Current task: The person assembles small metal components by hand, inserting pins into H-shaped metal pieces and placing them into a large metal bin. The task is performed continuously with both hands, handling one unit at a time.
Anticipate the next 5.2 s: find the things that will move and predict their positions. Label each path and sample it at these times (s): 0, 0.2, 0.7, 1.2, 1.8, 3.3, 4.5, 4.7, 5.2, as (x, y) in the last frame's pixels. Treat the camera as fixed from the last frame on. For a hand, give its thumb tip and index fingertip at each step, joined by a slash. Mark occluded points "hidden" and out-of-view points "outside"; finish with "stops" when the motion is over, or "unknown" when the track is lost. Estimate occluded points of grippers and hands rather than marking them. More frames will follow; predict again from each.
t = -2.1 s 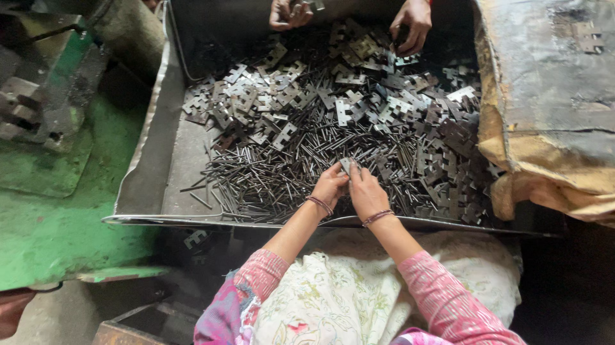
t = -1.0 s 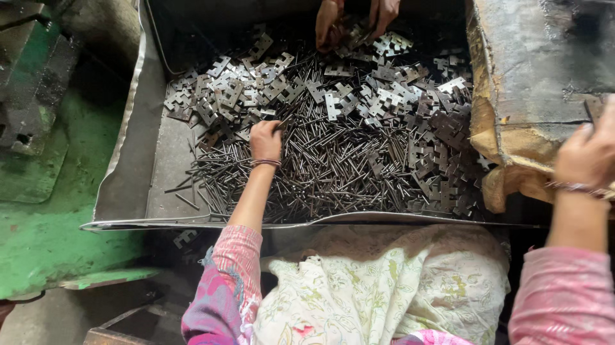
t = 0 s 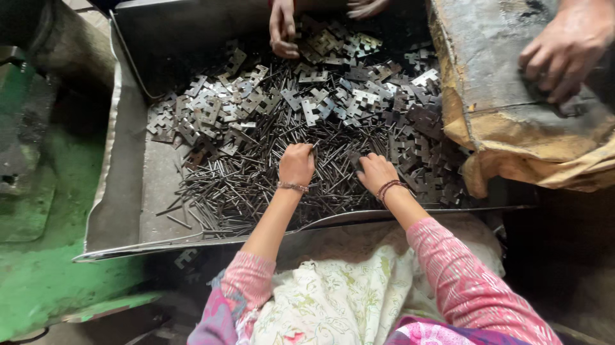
notched metal hinge plate: (313, 149) (309, 169) (312, 180) (313, 174) (312, 175) (538, 73) hidden hidden hidden
notched metal hinge plate: (356, 161) (354, 158) (351, 166) (316, 178) (318, 179) (541, 75) hidden hidden hidden
notched metal hinge plate: hidden hidden hidden hidden hidden hidden (217, 158) (290, 161) (316, 169)
left hand: (310, 153)/(310, 150) (312, 165)/(309, 155) (313, 172)/(312, 163) (303, 167)/(312, 160) (305, 169)/(311, 161) (233, 143)/(234, 131) (221, 169)/(214, 153) (283, 164)/(279, 150) (315, 174)/(312, 159)
right hand: (360, 173)/(363, 163) (354, 171)/(361, 162) (345, 173)/(352, 166) (314, 189)/(322, 180) (317, 193)/(318, 170) (528, 99)/(525, 90) (331, 181)/(328, 176) (329, 175)/(327, 167) (329, 174)/(329, 163)

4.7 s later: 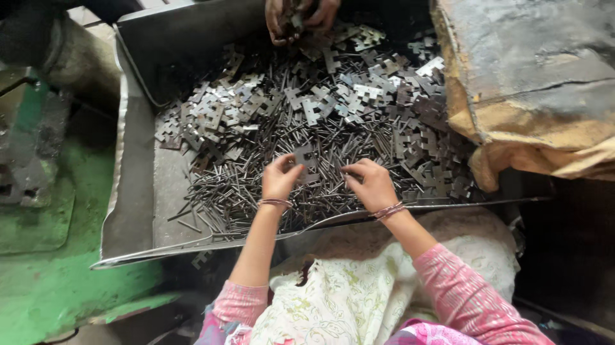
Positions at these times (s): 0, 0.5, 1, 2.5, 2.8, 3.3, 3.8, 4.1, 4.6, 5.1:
notched metal hinge plate: (307, 164) (335, 171) (335, 173) (329, 171) (333, 169) (413, 111) (466, 95) (504, 85) (578, 63) hidden
notched metal hinge plate: hidden hidden (421, 139) (338, 173) (341, 173) (419, 111) (473, 95) (511, 84) (586, 63) hidden
left hand: (300, 167)/(296, 153) (332, 176)/(329, 161) (332, 176)/(330, 163) (334, 172)/(339, 161) (337, 171)/(340, 161) (300, 157)/(299, 145) (241, 154)/(240, 148) (240, 154)/(240, 151) (287, 169)/(289, 165) (322, 152)/(330, 144)
right hand: (347, 178)/(344, 170) (347, 177)/(346, 165) (428, 153)/(424, 145) (343, 178)/(340, 159) (344, 187)/(338, 167) (430, 129)/(431, 110) (550, 100)/(547, 86) (516, 109)/(508, 97) (393, 170)/(388, 157) (394, 173)/(391, 161)

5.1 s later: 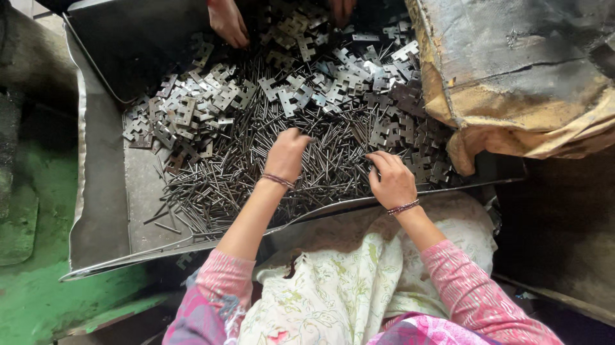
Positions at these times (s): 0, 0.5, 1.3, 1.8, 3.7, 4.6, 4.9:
notched metal hinge plate: hidden hidden (304, 168) (310, 171) (482, 53) (495, 50) hidden
notched metal hinge plate: hidden hidden hidden (351, 138) (487, 47) (526, 43) hidden
left hand: (300, 151)/(307, 142) (322, 162)/(324, 159) (306, 159)/(304, 149) (300, 157)/(303, 148) (253, 115)/(242, 95) (255, 120)/(244, 109) (277, 149)/(262, 134)
right hand: (373, 169)/(369, 157) (372, 170)/(368, 157) (411, 126)/(417, 122) (358, 142)/(356, 134) (492, 76)/(495, 51) (360, 171)/(360, 153) (356, 175)/(354, 160)

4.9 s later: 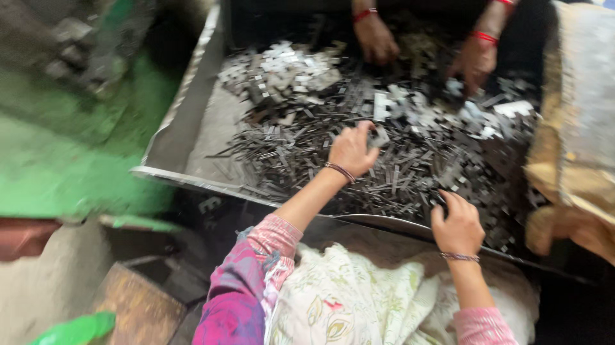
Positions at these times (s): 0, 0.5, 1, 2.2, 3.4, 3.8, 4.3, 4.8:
notched metal hinge plate: (378, 139) (286, 158) (154, 164) hidden (275, 166) (277, 159) (263, 150) (236, 161)
long metal tongs: hidden hidden (137, 173) (305, 170) (294, 103) (344, 153) (367, 172) (267, 153)
left hand: (376, 147)/(369, 127) (280, 150)/(277, 147) (147, 170)/(145, 163) (313, 192)/(306, 182) (266, 157)/(265, 157) (269, 153)/(268, 154) (253, 150)/(255, 146) (223, 154)/(224, 147)
right hand: (439, 206)/(443, 191) (412, 198)/(412, 183) (304, 203)/(299, 190) (324, 155)/(305, 164) (319, 112)/(310, 88) (386, 174)/(369, 145) (415, 204)/(403, 167) (300, 179)/(298, 149)

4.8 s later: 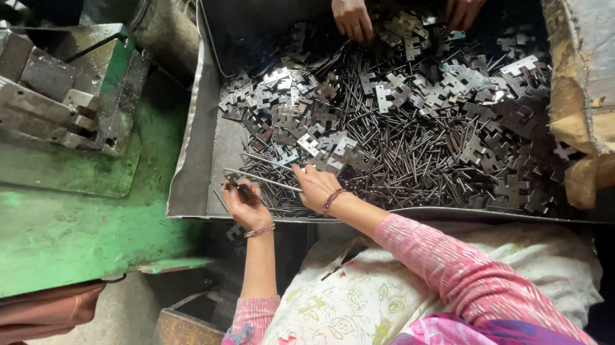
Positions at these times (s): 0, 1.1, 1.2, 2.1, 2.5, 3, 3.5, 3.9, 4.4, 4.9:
notched metal hinge plate: (242, 189) hidden hidden (388, 137) (376, 169) (379, 173) (385, 178) stops
long metal tongs: (269, 173) hidden hidden hidden hidden hidden (263, 215) stops
notched metal hinge plate: hidden hidden hidden hidden hidden (417, 171) (413, 175) (425, 161) (408, 167) (396, 174)
left hand: (229, 186)/(228, 179) (390, 164)/(405, 161) (405, 169)/(415, 166) (390, 146)/(392, 133) (383, 164)/(375, 151) (378, 163)/(375, 150) (378, 158)/(379, 155) (376, 160)/(378, 157) (381, 164)/(384, 157) (373, 161)/(387, 161)
right hand: (304, 191)/(295, 163) (463, 191)/(464, 175) (462, 190)/(461, 178) (461, 182)/(458, 172) (472, 173)/(472, 173) (425, 179)/(425, 168) (422, 181)/(422, 164) (427, 165)/(431, 156) (416, 166)/(410, 156) (390, 197)/(390, 194)

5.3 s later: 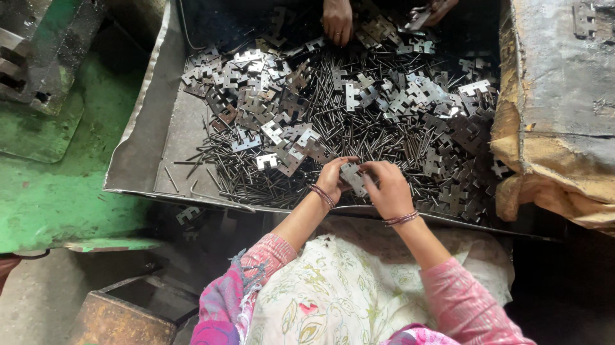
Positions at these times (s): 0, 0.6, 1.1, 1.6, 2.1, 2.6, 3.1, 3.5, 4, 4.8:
notched metal hinge plate: (351, 178) (350, 175) (348, 173) (353, 177) (351, 170) (480, 129) (613, 87) (612, 99) (610, 118) hidden
notched metal hinge plate: (357, 179) (354, 175) (355, 174) (358, 178) (357, 170) (487, 129) outside outside outside hidden
notched metal hinge plate: hidden hidden hidden hidden hidden hidden (325, 154) (334, 158) (345, 163) (347, 171)
left hand: (343, 161)/(354, 159) (342, 156)/(355, 157) (342, 158)/(353, 155) (349, 163)/(357, 156) (349, 156)/(356, 151) (339, 146)/(342, 133) (313, 154)/(319, 147) (327, 142)/(328, 139) (344, 163)/(342, 157) (345, 175)/(351, 161)
right hand: (361, 180)/(361, 169) (355, 186)/(360, 172) (354, 187)/(354, 164) (353, 191)/(363, 165) (350, 186)/(362, 161) (491, 138)/(484, 133) (575, 113)/(591, 114) (596, 105)/outside (373, 163)/(377, 162) (431, 169)/(430, 164)

